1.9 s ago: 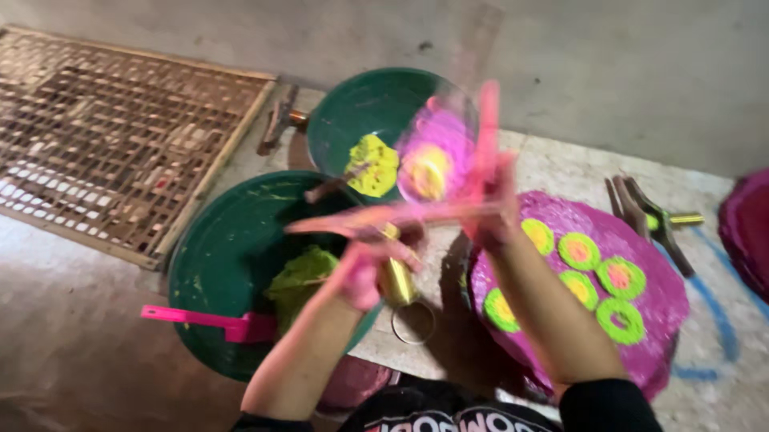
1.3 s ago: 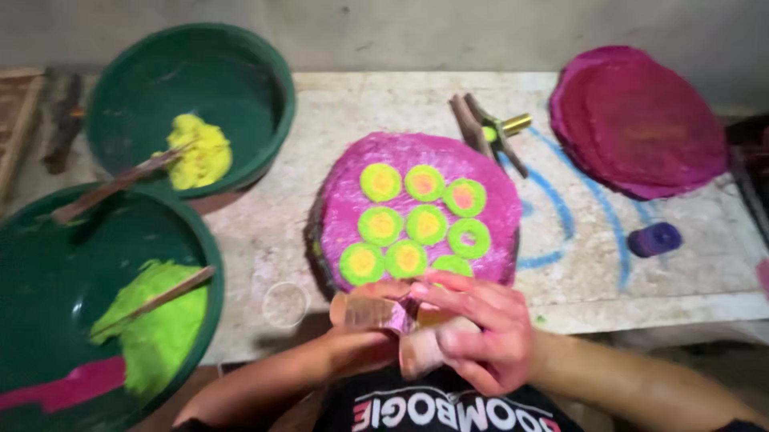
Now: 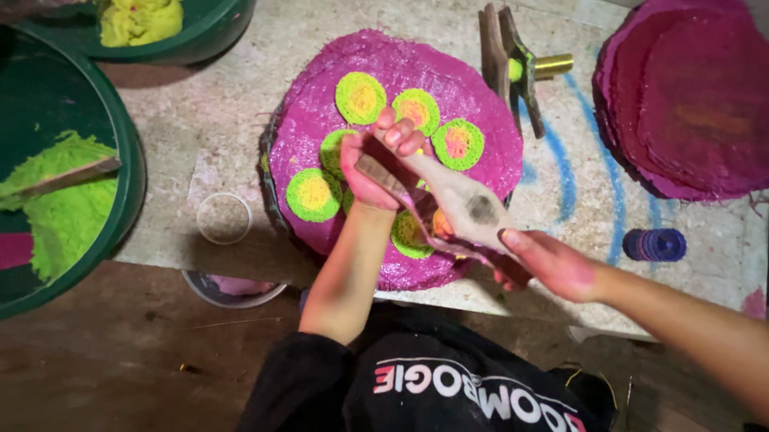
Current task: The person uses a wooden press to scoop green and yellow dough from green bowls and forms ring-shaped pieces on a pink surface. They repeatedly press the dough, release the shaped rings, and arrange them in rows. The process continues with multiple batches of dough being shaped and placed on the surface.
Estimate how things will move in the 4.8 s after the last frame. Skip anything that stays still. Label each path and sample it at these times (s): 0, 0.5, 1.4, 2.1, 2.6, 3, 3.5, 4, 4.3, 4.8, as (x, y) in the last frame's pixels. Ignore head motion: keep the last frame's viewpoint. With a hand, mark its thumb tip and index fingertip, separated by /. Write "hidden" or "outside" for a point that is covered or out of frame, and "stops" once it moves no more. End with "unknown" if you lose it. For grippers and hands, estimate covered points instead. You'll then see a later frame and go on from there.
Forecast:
pink-stained wooden dough press with brass tube: (457, 216) (490, 200) (450, 175) (209, 173) (239, 181) stops
pink mat with nine dough rounds: (394, 156) (394, 156) (394, 156) (394, 156) (394, 156) (430, 199) (424, 190) (407, 194) (407, 189) (416, 185)
blue ribbed cylinder: (655, 245) (655, 245) (655, 245) (655, 245) (655, 245) (655, 245) (634, 245) (585, 112) (597, 109) (611, 106)
left hand: (357, 133)/(378, 125) (394, 102)/(421, 96) (253, 62)/(355, 32) (189, 245)/(193, 218) (267, 206)/(272, 180) (322, 164)/(310, 132) (310, 168)/(294, 140) (299, 173)/(280, 152) (289, 178)/(275, 163) (290, 170)/(293, 162)
right hand: (507, 230)/(494, 270) (560, 216)/(526, 252) (521, 238)/(461, 233) (236, 185)/(217, 213) (439, 198)/(439, 181) (509, 183)/(525, 174) (634, 240)/(653, 238) (601, 98)/(608, 104) (616, 107)/(632, 101) (507, 173)/(513, 170)

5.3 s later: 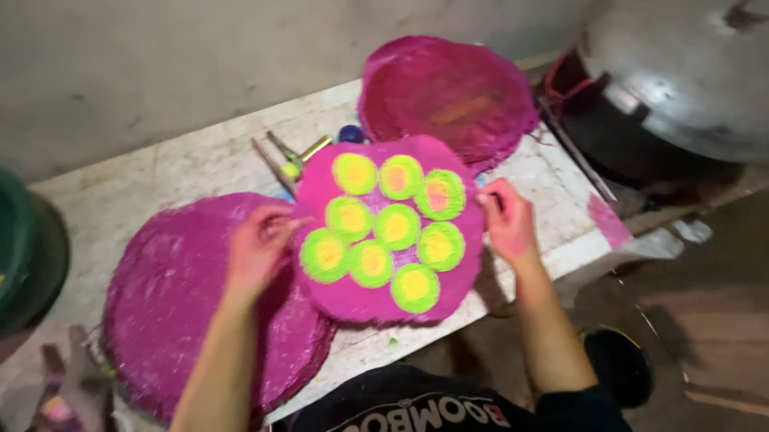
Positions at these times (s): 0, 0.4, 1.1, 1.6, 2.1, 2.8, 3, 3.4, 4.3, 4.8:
pink-stained wooden dough press with brass tube: (66, 396) (66, 396) (66, 396) (66, 396) (66, 417) (21, 402) (22, 401) outside stops
green-stained wooden dough press with brass tube: (290, 167) (290, 167) (290, 167) (290, 167) (290, 167) (290, 167) (309, 173) (303, 164) (219, 295) (182, 333)
pink mat with nine dough rounds: (388, 228) (526, 222) (489, 229) stops
thin white ring mold: outside outside outside outside outside outside outside outside (146, 395) (168, 370)
left hand: (296, 227)/(293, 216) (454, 193)/(444, 181) (149, 364)/(126, 349) outside outside/(101, 425) outside/(34, 431) outside/(23, 431) outside (109, 376)/(119, 339) outside/(29, 357)
right hand: (481, 196)/(481, 201) (617, 215)/(620, 210) (369, 277)/(364, 273) (122, 382)/(121, 370) outside/(82, 415) (299, 200)/(313, 168) (319, 194)/(332, 168) (313, 187)/(320, 174) (268, 303)/(260, 320) (210, 308)/(256, 332)

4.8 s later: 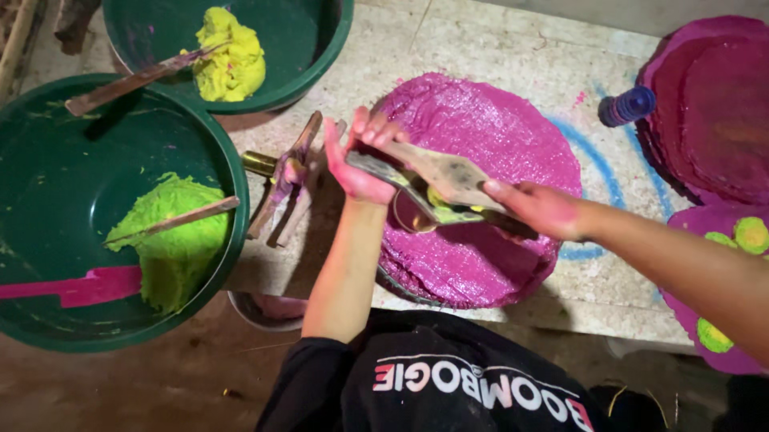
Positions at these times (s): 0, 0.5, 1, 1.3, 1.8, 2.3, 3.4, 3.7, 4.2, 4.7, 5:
green-stained wooden dough press with brass tube: (447, 190) (442, 188) (422, 196) (509, 188) (603, 202) (477, 374) (43, 277) (104, 264) (78, 268) (161, 222) (149, 226)
thin white ring mold: (416, 210) (416, 210) (416, 210) (416, 210) (425, 159) (411, 145) stops
wooden stick spatula with green dough: (175, 221) (175, 221) (175, 221) (175, 221) (175, 221) (175, 221) (171, 199) (192, 195) (230, 258) (159, 207) (156, 240)
left hand: (325, 119)/(357, 133) (334, 128)/(358, 144) (316, 127)/(344, 149) (418, 195)/(407, 153) (433, 197)/(417, 114) (433, 403)/(467, 344) (78, 275)/outside (64, 275)/(44, 245) (50, 280)/(12, 256) (187, 243)/(134, 205) (181, 244)/(142, 213)
right hand: (490, 185)/(494, 229) (477, 193)/(485, 212) (462, 203)/(463, 217) (561, 203)/(542, 238) (631, 246)/(571, 255) (530, 401)/(519, 319) (202, 195)/(181, 182) (229, 180)/(219, 180) (263, 230)/(254, 243) (225, 190)/(208, 187) (253, 215)/(219, 207)

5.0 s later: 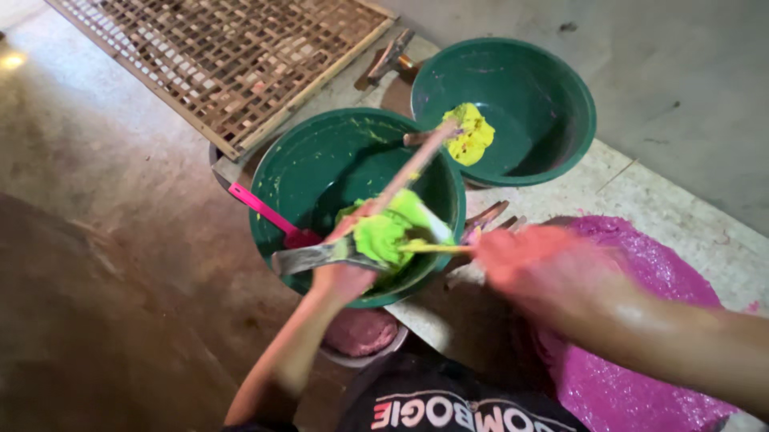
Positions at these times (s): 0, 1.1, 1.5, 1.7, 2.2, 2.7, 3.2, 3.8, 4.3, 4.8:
green-stained wooden dough press with brass tube: (375, 228) (363, 230) (378, 226) (337, 202) (349, 179) (293, 141) (572, 295) (671, 413) (752, 431) (753, 414)
thin white ring mold: (605, 283) (605, 283) (605, 283) (605, 283) (605, 283) (605, 283) (605, 283) (605, 283) (605, 283) (588, 308)
wooden stick spatula with green dough: (435, 248) (427, 221) (406, 238) (440, 212) (426, 211) (389, 256) (377, 255) stops
stack of pink mats on a round turntable: (631, 324) (631, 324) (631, 324) (631, 324) (631, 324) (631, 324) (631, 324) (631, 324) (598, 346) (612, 337)
left hand: (392, 254)/(387, 219) (379, 234)/(355, 183) (388, 243)/(379, 190) (363, 217)/(352, 182) (377, 202)/(364, 174) (298, 148)/(292, 126) (518, 325)/(543, 289) (605, 374)/(665, 384) (551, 281)/(540, 235) (548, 326)/(554, 314)
right hand: (507, 271)/(484, 251) (526, 250)/(496, 224) (433, 261)/(423, 241) (495, 243)/(469, 216) (457, 243)/(441, 212) (416, 271)/(399, 245) (707, 287)/(686, 198) outside/(741, 414) outside outside/(683, 427)

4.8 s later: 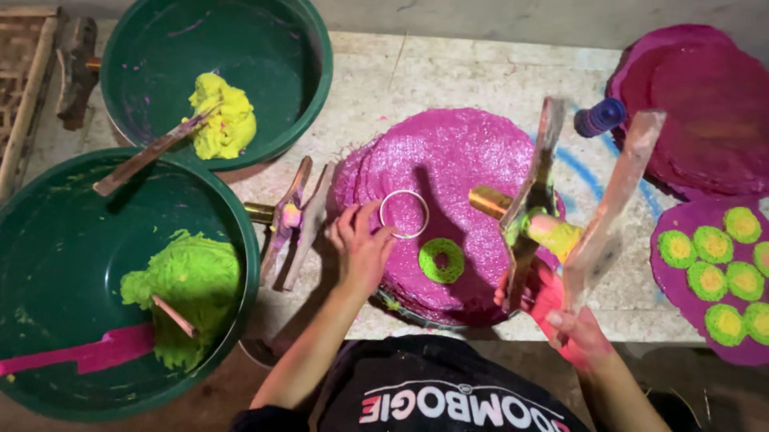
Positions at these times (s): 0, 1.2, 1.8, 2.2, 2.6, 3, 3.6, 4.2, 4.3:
green-stained wooden dough press with brass tube: (543, 228) (452, 205) (436, 213) (427, 196) (469, 222) (563, 224) (577, 229) (514, 230) (478, 234)
thin white ring mold: (404, 214) (407, 230) (407, 230) (407, 230) (407, 230) (410, 225) (405, 220) stops
stack of pink mats on a round turntable: (442, 218) (446, 206) (446, 206) (446, 206) (446, 206) (446, 206) (458, 213) (455, 222) (455, 222)
left hand: (395, 242)/(393, 229) (348, 147)/(363, 130) (347, 151)/(361, 149) (334, 123)/(353, 127) (377, 160)/(408, 144) (411, 258)/(415, 183) (369, 184)/(354, 155) (409, 231)/(403, 200) (398, 205)/(404, 165)
right hand: (551, 320)/(512, 266) (514, 208)/(491, 243) (477, 222)/(482, 260) (461, 216)/(451, 228) (523, 237)/(504, 266) (627, 271)/(554, 251) (633, 282)/(555, 254) (562, 266)/(515, 266) (525, 260)/(498, 286)

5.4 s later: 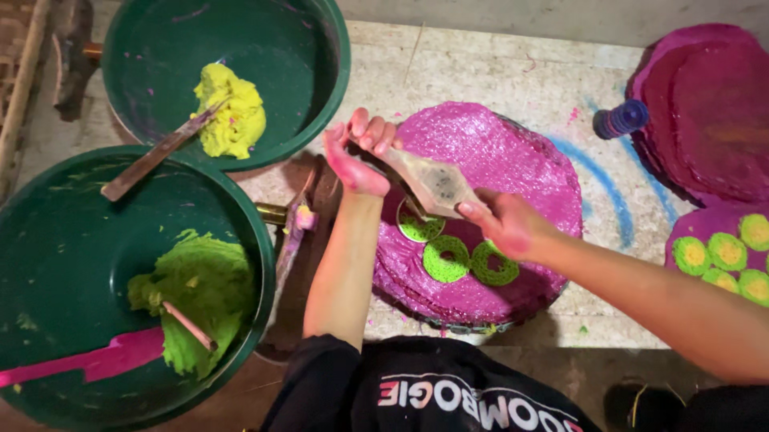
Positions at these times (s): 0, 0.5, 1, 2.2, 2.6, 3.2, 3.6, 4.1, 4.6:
green-stained wooden dough press with brass tube: (433, 188) (508, 205) (599, 221) (469, 224) (429, 187) (426, 176) (462, 175) (582, 207) (636, 230)
thin white ring mold: (421, 218) (421, 218) (429, 176) (414, 209) stops
left hand: (339, 125)/(357, 137) (413, 195)/(419, 159) (424, 206)/(411, 136) (371, 159)/(414, 139) (310, 122)/(350, 141) (323, 111)/(353, 134) (363, 122)/(391, 130) (425, 230)/(430, 194) (431, 190)/(429, 190)
right hand: (463, 206)/(461, 199) (554, 219)/(532, 246) (646, 265)/(579, 257) (519, 231)/(503, 269) (469, 189)/(472, 214) (463, 183)/(466, 198) (504, 176)/(517, 206) (612, 245)/(556, 247) (650, 278)/(588, 268)

